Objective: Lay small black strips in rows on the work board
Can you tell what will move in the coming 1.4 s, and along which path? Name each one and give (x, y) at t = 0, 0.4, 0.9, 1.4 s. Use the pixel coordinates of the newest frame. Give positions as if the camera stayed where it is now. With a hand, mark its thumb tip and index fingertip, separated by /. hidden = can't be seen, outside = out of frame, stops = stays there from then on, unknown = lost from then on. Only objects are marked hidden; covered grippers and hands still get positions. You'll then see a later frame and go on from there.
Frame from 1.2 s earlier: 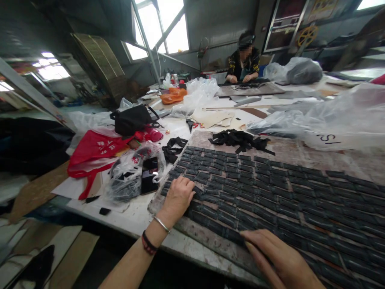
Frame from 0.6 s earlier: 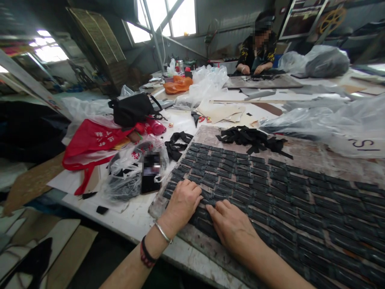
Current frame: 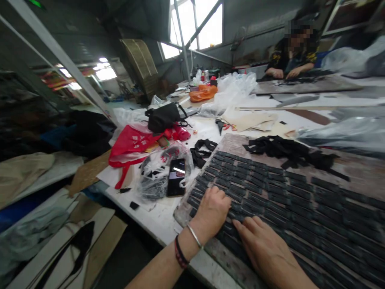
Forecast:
left hand: (227, 205)/(226, 209) (223, 202)/(223, 205) (210, 194)/(214, 192) (189, 200)/(189, 195)
right hand: (242, 231)/(231, 225) (236, 224)/(232, 227) (237, 220)/(237, 226) (245, 220)/(252, 236)

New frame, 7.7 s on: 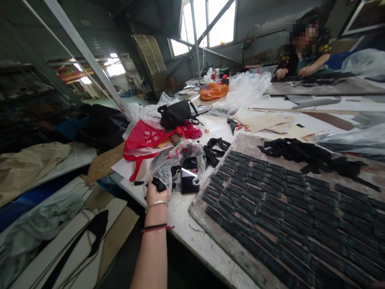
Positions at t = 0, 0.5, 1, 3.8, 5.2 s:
bunch of small black strips: hidden hidden (158, 206) hidden (235, 228)

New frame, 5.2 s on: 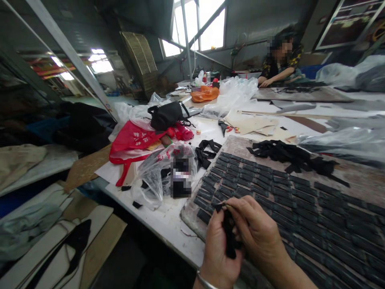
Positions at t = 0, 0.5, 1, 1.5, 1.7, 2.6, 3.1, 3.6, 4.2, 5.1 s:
bunch of small black strips: (229, 233) (231, 252) (209, 263) (208, 267) (204, 266) (188, 241) (192, 223) (194, 221) stops
small black strip: (220, 207) (216, 218) (221, 213) (215, 219) (217, 222) (205, 230) (206, 219) stops
left hand: (229, 204)/(233, 215) (227, 214)/(229, 219) (212, 223)/(214, 222) (211, 226)/(212, 253) (201, 222)/(205, 255) (201, 230)/(202, 239) (200, 217)/(201, 223) (198, 216)/(200, 221) stops
right hand: (236, 209)/(227, 208) (224, 219)/(220, 214) (226, 211)/(226, 222) (219, 218)/(220, 227) (222, 221)/(222, 230) (213, 231)/(213, 245) (216, 224)/(216, 232) (215, 224)/(216, 231) (216, 223)/(215, 230) (215, 223)/(220, 227)

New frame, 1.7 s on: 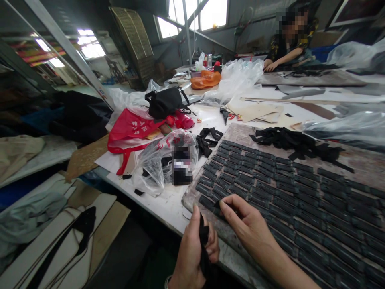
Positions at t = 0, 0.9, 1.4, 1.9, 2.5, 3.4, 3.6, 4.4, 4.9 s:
bunch of small black strips: (204, 245) (188, 224) (192, 207) (193, 205) (194, 204) (194, 203) (195, 204) (192, 203) hidden
small black strip: (217, 206) (205, 213) (206, 204) (206, 201) (207, 201) (208, 202) (208, 204) (205, 202) (205, 201)
left hand: (201, 206)/(205, 235) (201, 213)/(202, 221) (199, 201)/(200, 207) (198, 200)/(200, 205) (198, 201)/(199, 205) (199, 200)/(198, 205) (199, 200)/(198, 205) (196, 199)/(194, 205) (193, 221)/(205, 204)
right hand: (222, 204)/(221, 212) (213, 214)/(213, 226) (215, 207)/(215, 214) (215, 207)/(215, 213) (215, 207)/(215, 212) (215, 207)/(219, 210) (217, 205)/(220, 210) (218, 214)/(209, 209) (220, 217)/(209, 209)

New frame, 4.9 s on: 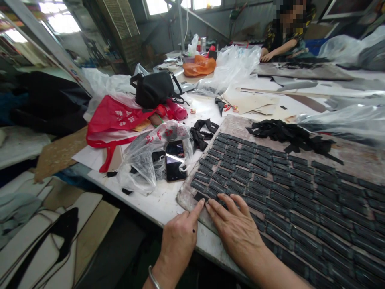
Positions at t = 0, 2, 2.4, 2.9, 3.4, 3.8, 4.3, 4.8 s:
bunch of small black strips: hidden (204, 254) (203, 245) (203, 218) (205, 213) (206, 212) (207, 230) hidden
small black strip: hidden (218, 226) (223, 234) (221, 211) stops
left hand: (189, 219)/(201, 201) (208, 219)/(214, 216) (222, 236)/(219, 249) (215, 212)/(213, 219) (209, 207)/(211, 210) (210, 207)/(210, 210) (211, 215)/(215, 203) (200, 225)/(215, 207)
right hand: (217, 214)/(206, 207) (228, 217)/(230, 231) (230, 232)/(235, 243) (232, 219)/(233, 228) (230, 212)/(232, 221) (230, 213)/(232, 220) (229, 213)/(233, 219) (239, 222)/(228, 209)

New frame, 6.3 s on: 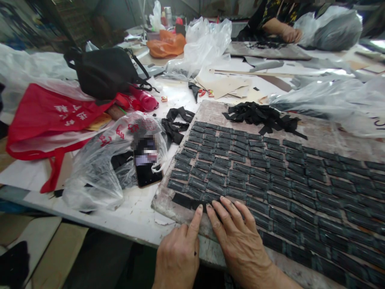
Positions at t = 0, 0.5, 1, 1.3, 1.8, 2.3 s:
left hand: (189, 232)/(200, 209) (187, 231)/(194, 203) (186, 232)/(193, 203) (188, 234)/(197, 210) (186, 233)/(193, 204) (187, 232)/(198, 207)
right hand: (220, 225)/(208, 210) (221, 224)/(209, 210) (216, 225)/(206, 210) (209, 220)/(200, 206) (212, 218)/(201, 206) (218, 230)/(208, 214)

